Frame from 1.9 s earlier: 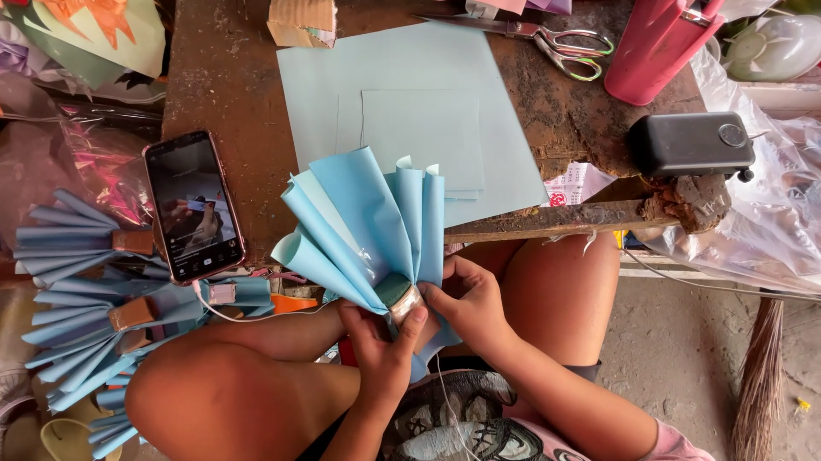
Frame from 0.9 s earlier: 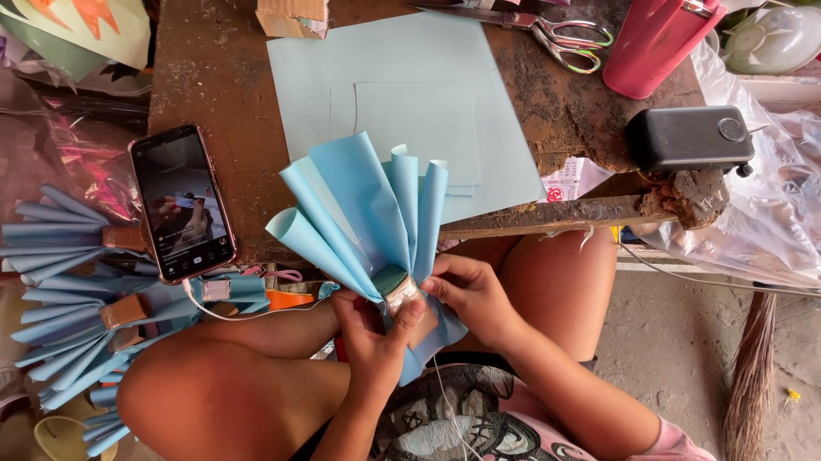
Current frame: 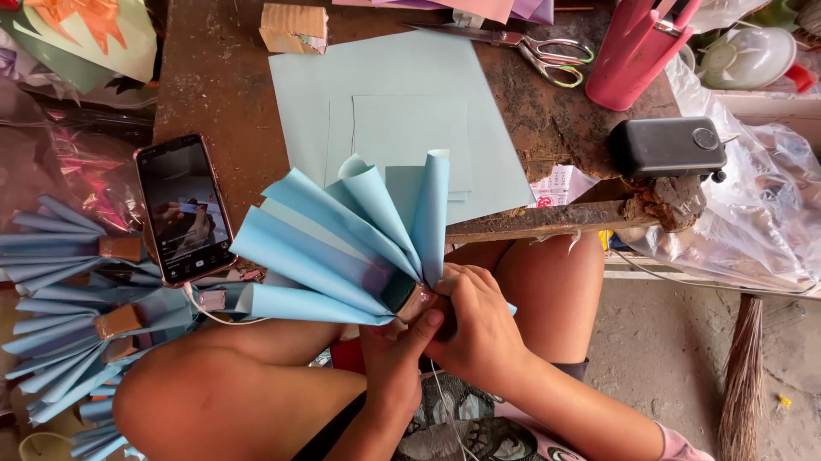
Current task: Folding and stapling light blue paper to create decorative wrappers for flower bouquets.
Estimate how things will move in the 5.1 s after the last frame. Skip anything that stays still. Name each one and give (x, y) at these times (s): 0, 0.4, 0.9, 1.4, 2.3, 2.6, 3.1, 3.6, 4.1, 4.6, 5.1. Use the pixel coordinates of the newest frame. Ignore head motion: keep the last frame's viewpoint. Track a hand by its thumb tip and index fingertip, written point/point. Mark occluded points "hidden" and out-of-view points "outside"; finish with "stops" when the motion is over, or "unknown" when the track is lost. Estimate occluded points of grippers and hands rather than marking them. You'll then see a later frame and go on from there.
pleated blue paper bouquet wrapper with cardboard base: (372, 262) (399, 270) (408, 280) (601, 68) (558, 79) (519, 87) (519, 93) (545, 66) (566, 93) (588, 84) (697, 49)
strip of clear tape: hidden hidden hidden hidden outside (613, 94) (611, 94) (654, 58) hidden hidden hidden
left hand: (438, 313)/(418, 283) (403, 348)/(420, 266) (277, 132)/(385, 60) (459, 163)/(440, 162) (819, 68)/(763, 116) (566, 157)/(567, 189) (528, 166)/(530, 178) (557, 118)/(539, 89) (686, 27)/(678, 21) (615, 84)/(616, 77) (546, 96)/(533, 96)
right hand: (422, 320)/(442, 292) (447, 336)/(480, 295) (477, 339)/(504, 290) (614, 154)/(661, 122) (588, 160)/(593, 160) (533, 169)/(572, 144) (539, 179)/(579, 145) (577, 160)/(618, 119) (596, 185)/(637, 147) (614, 177)/(655, 143) (665, 149)/(704, 132)

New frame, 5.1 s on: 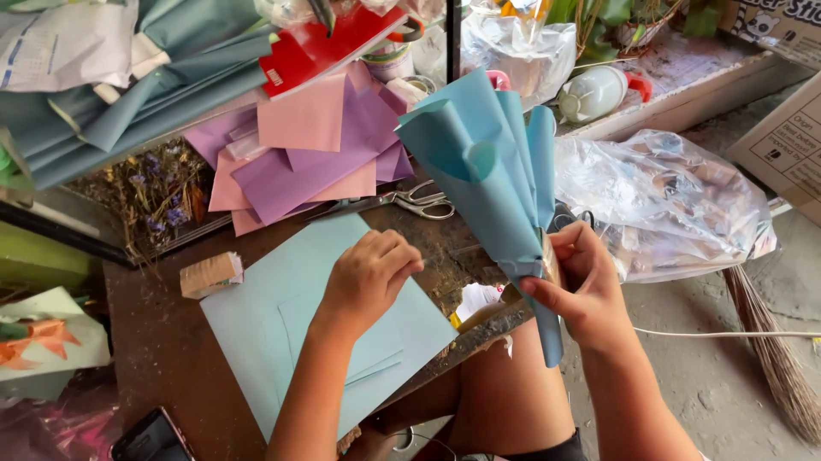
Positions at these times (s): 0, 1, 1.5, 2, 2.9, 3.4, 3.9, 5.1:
pleated blue paper bouquet wrapper with cardboard base: (507, 199) (295, 306) (273, 366) (306, 377) (309, 399) (257, 380) (269, 375) (342, 267)
left hand: (419, 263)/(411, 266) (338, 399)/(337, 346) (294, 428)/(307, 380) (310, 449)/(323, 416) outside/(301, 453) (290, 454)/(291, 426) (305, 426)/(297, 381) (256, 460)/(194, 414)
right hand: (521, 284)/(547, 251) (363, 355)/(377, 326) (315, 423)/(315, 369) (356, 363)/(365, 292) (326, 407)/(343, 369) (340, 400)/(341, 331) (350, 377)/(355, 316) (379, 323)/(382, 296)

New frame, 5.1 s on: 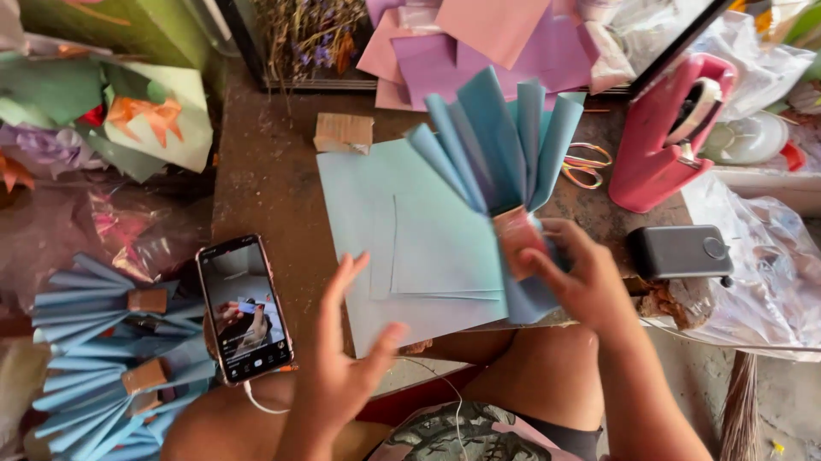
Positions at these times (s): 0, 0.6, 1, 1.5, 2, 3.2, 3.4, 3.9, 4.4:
small light blue paper sheet: (445, 246) (445, 246) (399, 278) (397, 281) (399, 292) (386, 278) (392, 301) (396, 302) (369, 288)
thin stack of small light blue paper sheets: (430, 254) (430, 254) (386, 272) (337, 259) (312, 259) stops
left hand: (399, 328)/(348, 258) (355, 289)/(327, 255) (393, 320)/(379, 308) (370, 314)/(369, 304) (376, 317)/(381, 297) (405, 321)/(399, 294) (406, 329)/(403, 303) (354, 336)/(348, 290) (323, 338)/(314, 336)
right hand: (524, 257)/(531, 232) (530, 232)/(534, 224) (530, 234)/(546, 220) (418, 334)/(418, 333) (440, 293)/(455, 288) (421, 333)/(424, 325) (424, 346)/(426, 330) (465, 304)/(444, 306) (443, 316)/(434, 278)

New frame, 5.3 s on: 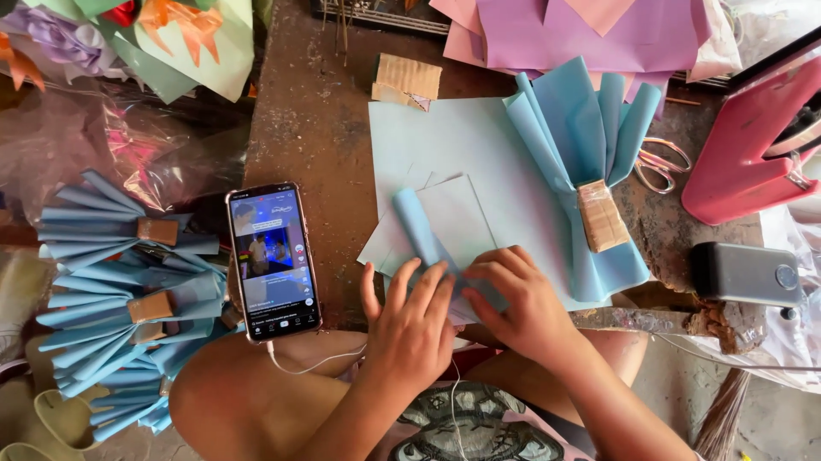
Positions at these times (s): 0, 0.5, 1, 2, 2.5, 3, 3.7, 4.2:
pleated blue paper bouquet wrapper with cardboard base: (586, 177) (586, 177) (586, 177) (586, 177) (586, 177) (586, 177) (586, 177) (578, 250)
small light blue paper sheet: (443, 237) (439, 232) (443, 246) (428, 275) (482, 257) (489, 272) (462, 319) (431, 304)
left hand: (448, 316)/(450, 280) (438, 278)/(448, 271) (452, 310)/(417, 258) (423, 288)/(416, 273) (465, 317)/(467, 320) (474, 327)/(475, 334) (455, 369)/(454, 367) (440, 351)/(443, 357)
right hand: (465, 292)/(465, 276) (445, 305)/(464, 273) (469, 281)/(473, 280) (473, 313)/(486, 311) (480, 316)/(481, 305) (482, 325)/(483, 308) (609, 201)/(618, 190) (568, 335)/(556, 322)

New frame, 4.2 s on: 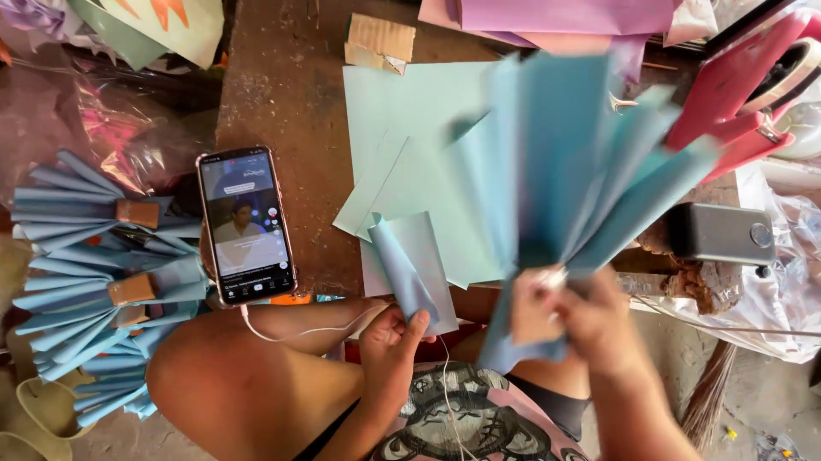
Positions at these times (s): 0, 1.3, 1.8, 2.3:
pleated blue paper bouquet wrapper with cardboard base: (558, 211) (468, 275) (481, 281) (482, 282)
small light blue paper sheet: (413, 269) (406, 266) (403, 285) (402, 296)
left hand: (422, 314)/(426, 321) (444, 332)/(435, 321) (448, 350)/(442, 346) (446, 353)/(440, 348)
right hand: (548, 293)/(537, 282) (459, 333)/(465, 305) (477, 355)/(474, 312) (476, 356)/(477, 303)

